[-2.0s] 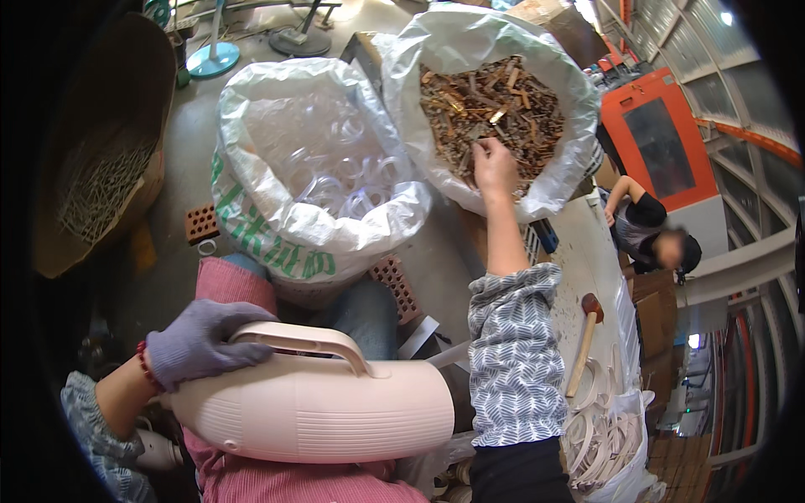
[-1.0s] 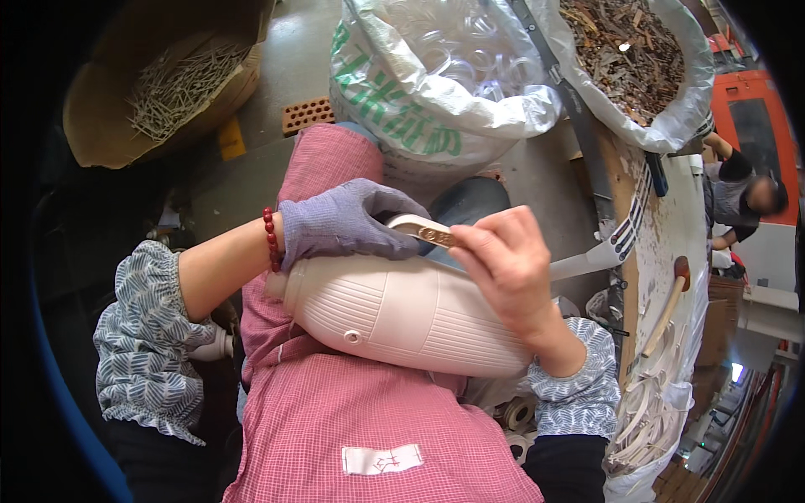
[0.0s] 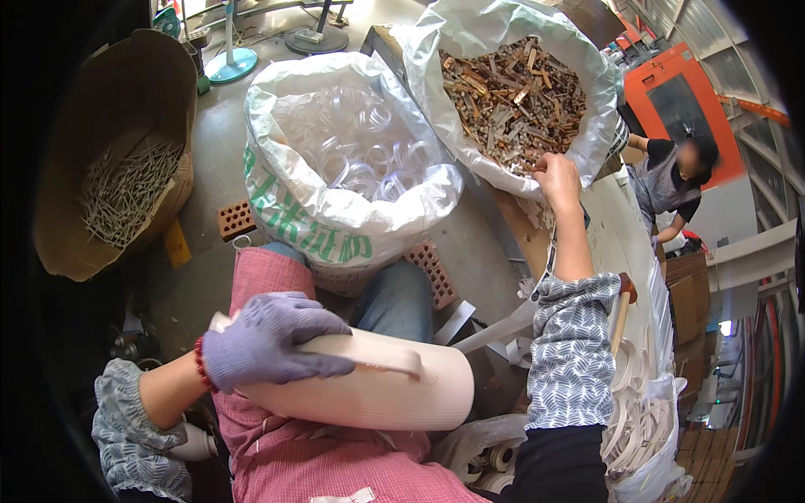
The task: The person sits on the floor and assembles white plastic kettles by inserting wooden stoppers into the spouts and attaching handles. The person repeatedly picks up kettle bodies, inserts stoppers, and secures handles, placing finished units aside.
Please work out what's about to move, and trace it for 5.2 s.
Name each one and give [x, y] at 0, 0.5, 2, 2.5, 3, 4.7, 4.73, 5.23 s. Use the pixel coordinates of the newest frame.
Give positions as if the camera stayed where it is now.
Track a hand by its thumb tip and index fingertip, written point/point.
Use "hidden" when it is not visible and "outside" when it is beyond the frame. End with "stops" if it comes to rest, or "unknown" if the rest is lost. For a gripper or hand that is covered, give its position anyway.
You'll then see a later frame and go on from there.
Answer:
pale pink thermos body: [358, 381] [340, 376] [319, 387] [317, 388] [343, 384] [433, 328] [430, 331] [466, 324]
small copper trim strip: hidden hidden hidden hidden hidden [487, 259] [486, 259] [518, 257]
small copper trim strip: hidden [531, 154] [342, 432] [334, 442] hidden hidden hidden hidden
left hand: [345, 374]/[342, 336] [310, 425]/[329, 394] [307, 448]/[330, 424] [309, 458]/[313, 432] [315, 435]/[319, 403] [413, 197]/[433, 182] [414, 200]/[432, 182] [433, 211]/[450, 192]
right hand: [538, 175]/[538, 168] [520, 164]/[526, 163] [355, 444]/[348, 427] [352, 456]/[336, 436] [355, 433]/[350, 399] [487, 469]/[498, 468] [490, 468]/[503, 468] [494, 470]/[516, 463]

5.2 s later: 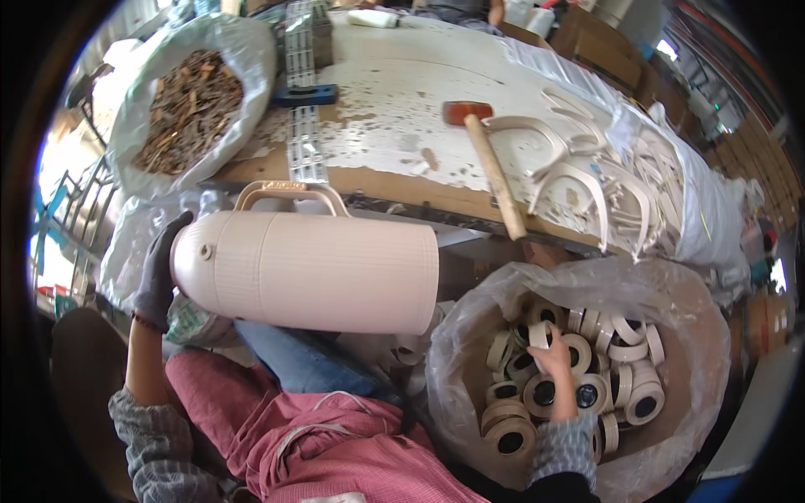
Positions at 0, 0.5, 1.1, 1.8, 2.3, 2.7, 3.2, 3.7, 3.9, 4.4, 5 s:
pale pink thermos body: [308, 270] [142, 298] [143, 335] hidden [119, 306] [150, 345] [187, 391] [153, 434] [150, 448] [158, 445] [69, 337]
small copper trim strip: [284, 186] [143, 230] [128, 305] hidden hidden [181, 301] hidden hidden hidden hidden hidden
round base cap with black center: [542, 336] [292, 439] [246, 262] [259, 240] hidden hidden hidden hidden hidden hidden hidden
pale pink U-shaped carry handle: [572, 174] [572, 174] [572, 174] [572, 174] [572, 174] [559, 174] [162, 178] [121, 329] [122, 347] [129, 350] hidden
left hand: [180, 244]/[186, 220] [100, 322]/[108, 312] [121, 396]/[127, 387] [103, 390]/[89, 372] unknown
right hand: [532, 351]/[552, 326] [317, 435]/[288, 418] [266, 271]/[257, 258] [235, 231]/[234, 238] [438, 110]/[440, 108] [582, 205]/[597, 201] [268, 227]/[254, 248] [186, 351]/[180, 339] [190, 347]/[183, 338] [197, 336]/[198, 342] [168, 235]/[158, 205]

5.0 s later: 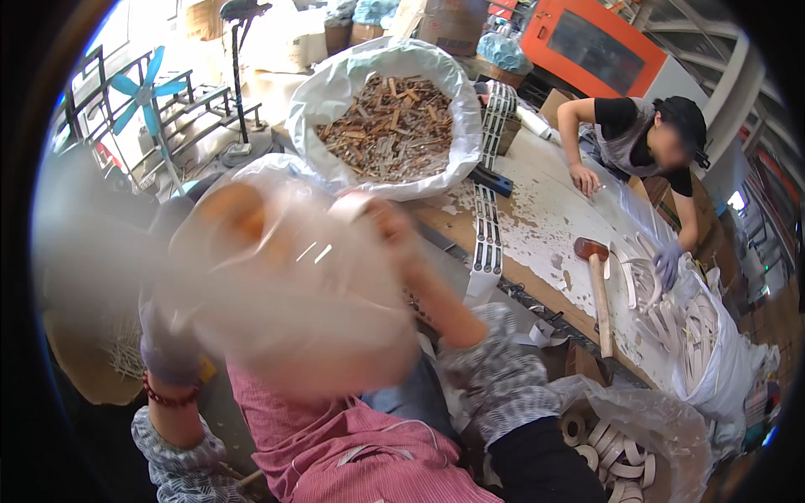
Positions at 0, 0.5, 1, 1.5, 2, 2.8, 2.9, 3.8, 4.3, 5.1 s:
pale pink thermos body: [302, 296] [583, 172] [579, 160] [555, 96] stops
pale pink thermos body: [168, 498] [168, 498] outside hidden [221, 341] [248, 329] [203, 334] [172, 376] [100, 240] [293, 274]
clear silicone ring: hidden hidden hidden hidden hidden hidden hidden [294, 213] [370, 252] [354, 238]
left hand: [173, 293]/[187, 266] [206, 495]/[187, 486] outside outside [264, 451]/[259, 420] [191, 320]/[162, 279] [116, 271]/[99, 227] [101, 369]/[96, 381] [84, 250]/[59, 220] [362, 276]/[351, 174]
right hand: [350, 234]/[347, 197] [586, 185]/[597, 180] [399, 223]/[392, 215] [309, 334]/[303, 332] [278, 272]/[250, 276] [244, 332]/[248, 304] [236, 381]/[225, 341] [307, 220]/[300, 209] [374, 248]/[368, 259] [374, 264]/[358, 256]

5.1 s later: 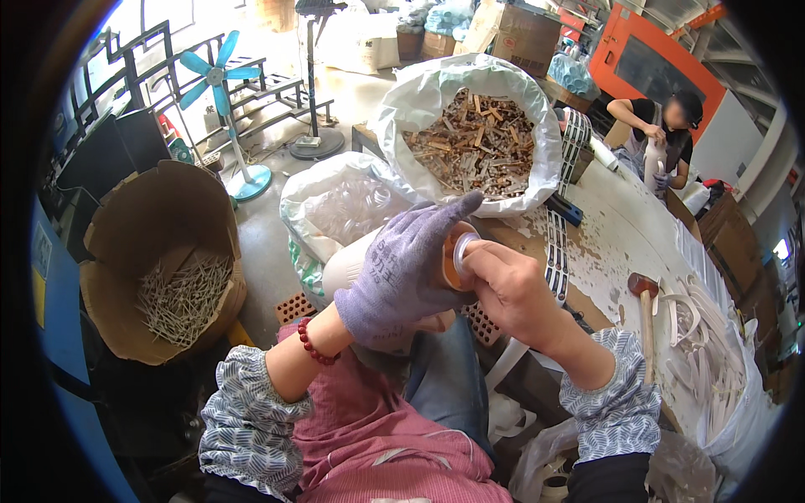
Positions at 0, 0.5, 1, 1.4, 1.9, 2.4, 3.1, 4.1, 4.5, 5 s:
pale pink thermos body: [375, 270] [380, 268] [382, 267] [387, 281] [444, 313] [356, 359] [362, 364] [341, 392] [388, 391] [397, 420]
small copper trim strip: hidden hidden hidden hidden hidden hidden hidden hidden [480, 174] [398, 320]
left hand: [465, 285]/[476, 194] [460, 308]/[486, 222] [461, 316]/[489, 234] [468, 326]/[496, 259] [441, 360]/[465, 317] [332, 248]/[317, 249] [339, 322]/[342, 290] [313, 354]/[309, 327] [347, 370]/[343, 352] [386, 376]/[383, 352]
right hand: [477, 276]/[467, 267] [465, 302]/[454, 290] [466, 302]/[455, 279] [462, 321]/[455, 301] [550, 296]/[543, 286] [555, 274]/[558, 266] [370, 340]/[375, 339] [368, 292]/[360, 284] [477, 178]/[479, 175] [398, 327]/[393, 310]

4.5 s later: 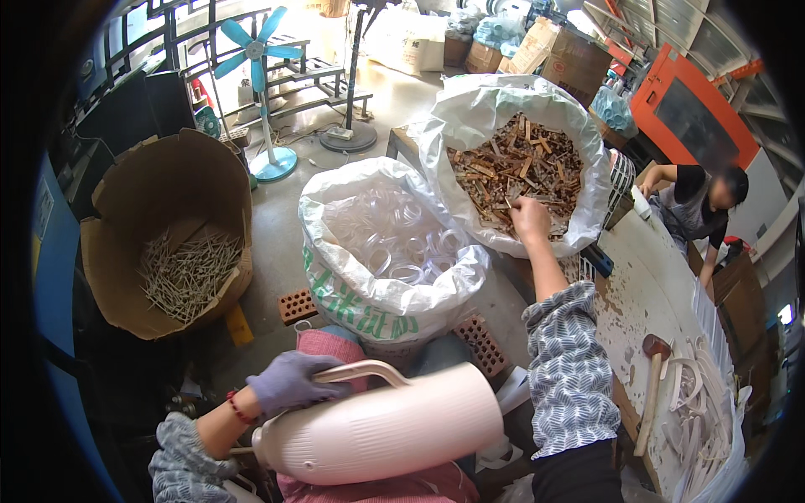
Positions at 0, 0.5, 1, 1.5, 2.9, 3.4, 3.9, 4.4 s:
pale pink thermos body: [384, 425] [389, 456] [389, 460] [383, 460] [373, 441] [364, 435] [493, 430] [546, 381]
small copper trim strip: [511, 204] [406, 356] [383, 389] [379, 402] hidden hidden hidden [579, 334]
small copper trim strip: hidden hidden hidden hidden [395, 431] [360, 470] [530, 403] hidden
red mallet with wooden handle: [652, 390] [652, 390] [652, 390] [652, 390] [652, 390] [652, 390] [652, 390] [638, 340]
left hand: [343, 398]/[341, 377] [385, 412]/[383, 383] [377, 404]/[379, 377] [370, 414]/[376, 398] [363, 460]/[375, 432] [344, 488]/[353, 456] [416, 403]/[427, 357] [509, 291]/[507, 284]
right hand: [507, 208]/[509, 205] [404, 363]/[401, 343] [396, 395]/[395, 385] [398, 409]/[396, 400] [393, 442]/[384, 429] [378, 481]/[370, 470] [533, 418]/[529, 391] [624, 332]/[632, 325]

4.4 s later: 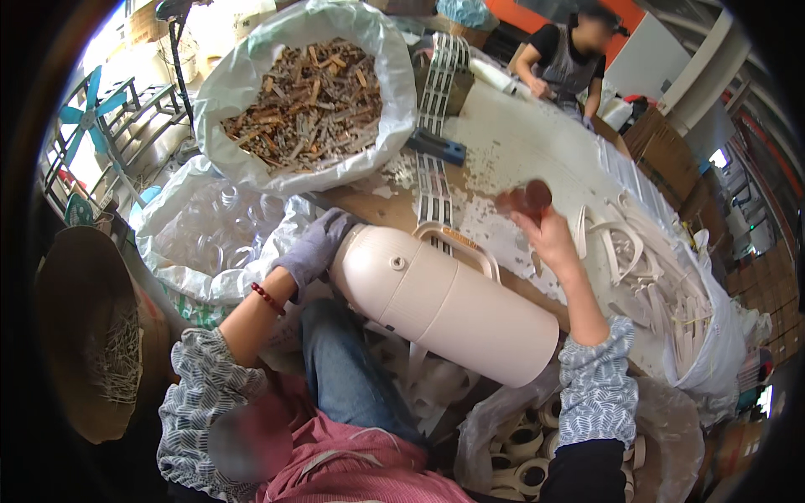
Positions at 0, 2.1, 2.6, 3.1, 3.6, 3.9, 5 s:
pale pink thermos body: [443, 304] [274, 308] [270, 317] [300, 443] [257, 409] [273, 412] [304, 439]
small copper trim strip: [460, 239] [213, 255] [215, 260] hidden hidden hidden hidden
red mallet with wooden handle: [535, 224] [566, 240] stops
round base cap with black center: hidden [413, 266] [394, 305] hidden hidden hidden hidden
pale pink U-shaped carry handle: hidden hidden hidden hidden [619, 229] [665, 166] [225, 296]
left hand: [353, 223]/[355, 216] [172, 331]/[179, 320] [171, 327]/[180, 323] outside [199, 412]/[169, 383] [291, 460]/[281, 468] [233, 389]/[247, 378]
right hand: [516, 220]/[526, 208] [407, 322]/[419, 275] [381, 367]/[395, 312] [302, 377]/[302, 375] [634, 253]/[642, 255] [641, 222]/[642, 210] [313, 364]/[296, 342]

